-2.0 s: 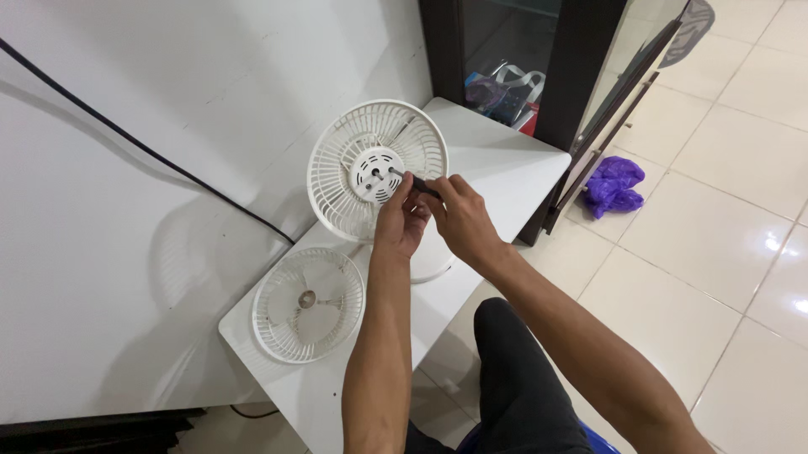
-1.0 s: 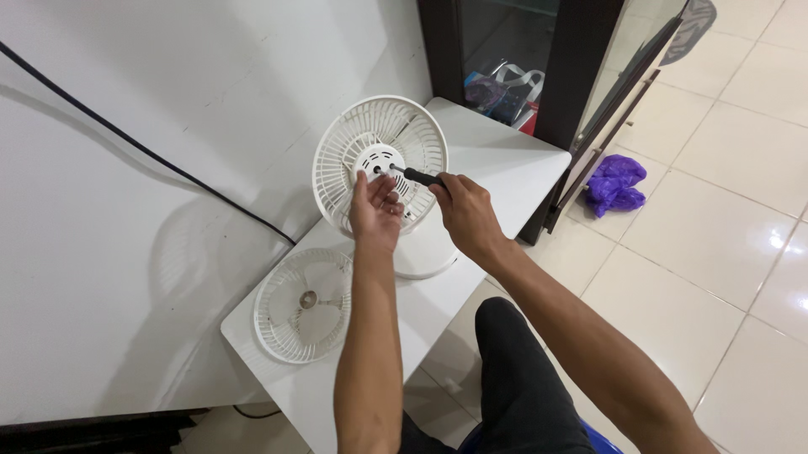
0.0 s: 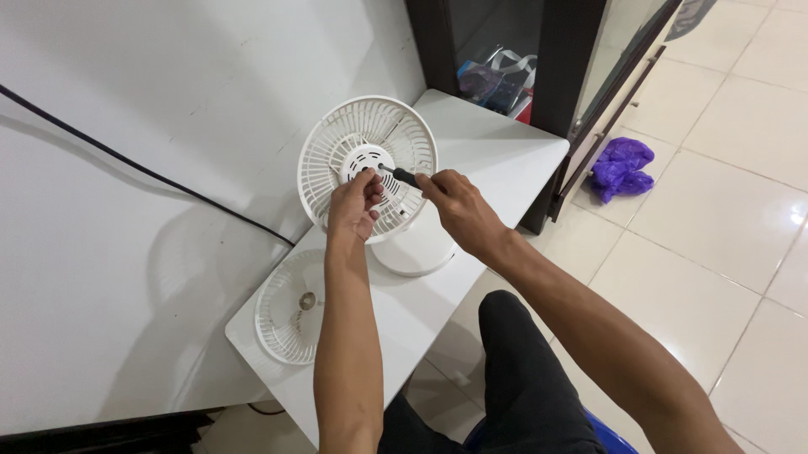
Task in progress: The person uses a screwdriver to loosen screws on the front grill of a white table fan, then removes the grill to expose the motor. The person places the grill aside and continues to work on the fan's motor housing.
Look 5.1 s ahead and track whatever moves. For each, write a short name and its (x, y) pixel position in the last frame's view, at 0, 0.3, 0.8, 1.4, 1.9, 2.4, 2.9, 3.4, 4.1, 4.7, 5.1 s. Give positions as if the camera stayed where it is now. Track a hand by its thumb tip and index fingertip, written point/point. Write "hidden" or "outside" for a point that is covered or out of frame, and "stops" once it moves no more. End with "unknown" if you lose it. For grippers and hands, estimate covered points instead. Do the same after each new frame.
left hand: (371, 170)/(376, 180) (369, 171)/(373, 181) (368, 171)/(373, 180) (364, 168)/(375, 181) (368, 169)/(377, 175) (370, 172)/(374, 179) (369, 172)/(375, 179) (368, 171)/(372, 178) (366, 170)/(372, 178) (368, 169)/(374, 176) (390, 171)/(403, 188)
right hand: (439, 194)/(418, 173) (425, 197)/(418, 172) (420, 186)/(430, 180) (425, 200)/(417, 183) (417, 182)/(421, 168) (438, 187)/(414, 166) (423, 183)/(430, 166) (433, 190)/(417, 179) (419, 176)/(426, 168) (425, 188)/(416, 180) (428, 184)/(420, 176)

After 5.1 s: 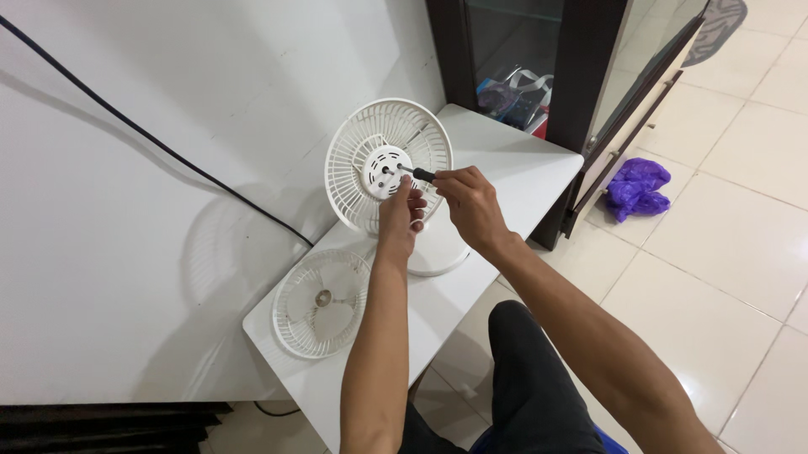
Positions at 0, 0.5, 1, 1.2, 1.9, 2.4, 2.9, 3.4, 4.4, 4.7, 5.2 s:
left hand: (406, 178)/(418, 195) (418, 172)/(424, 182) (416, 169)/(426, 173) (417, 170)/(425, 170) (385, 178)/(403, 182) (390, 174)/(394, 178) (397, 164)/(400, 172) (388, 160)/(401, 176) (425, 163)/(434, 169) (423, 163)/(436, 168) (424, 157)/(433, 163)
right hand: (443, 190)/(436, 183) (444, 191)/(434, 187) (442, 176)/(447, 164) (444, 177)/(445, 165) (443, 179)/(440, 167) (439, 185)/(436, 172) (435, 200)/(436, 184) (434, 195)/(437, 180) (450, 178)/(443, 163) (446, 179)/(451, 157) (454, 178)/(450, 161)

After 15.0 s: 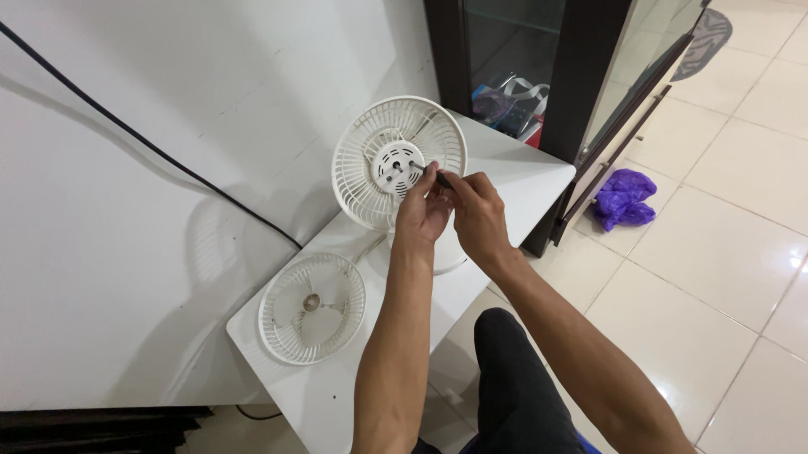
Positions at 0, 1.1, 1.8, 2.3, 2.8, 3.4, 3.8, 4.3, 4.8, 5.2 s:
left hand: (429, 169)/(435, 165) (429, 174)/(432, 166) (400, 167)/(404, 175) stops
right hand: (452, 191)/(446, 172) (446, 190)/(454, 171) (454, 185)/(458, 165) (451, 195)/(457, 187) (468, 189)/(467, 174) (454, 189)/(465, 174) (454, 203)/(461, 190) (449, 205)/(455, 202) (441, 197)/(447, 203) (447, 189)/(450, 183)

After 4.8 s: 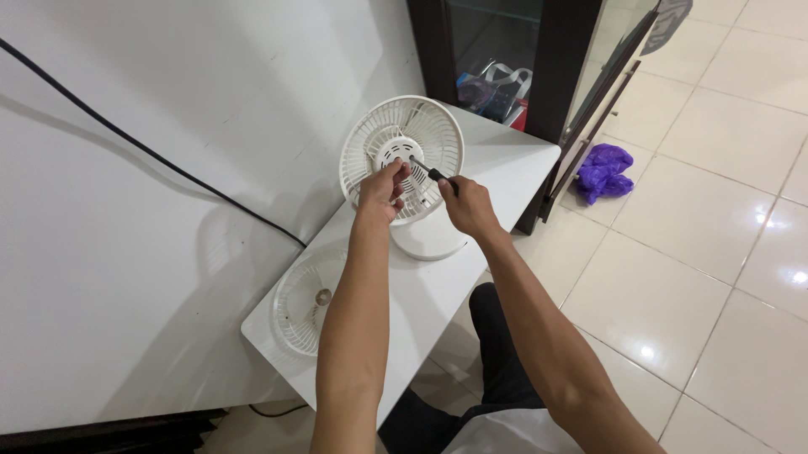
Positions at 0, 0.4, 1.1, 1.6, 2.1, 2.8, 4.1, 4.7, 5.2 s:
right hand: (443, 182)/(449, 188) (449, 175)/(451, 169) (448, 183)/(448, 183) (443, 180)/(442, 181) (442, 187)/(444, 173) (436, 185)/(441, 173) (437, 176)/(439, 175) (437, 176)/(434, 183) (433, 183)/(439, 171)

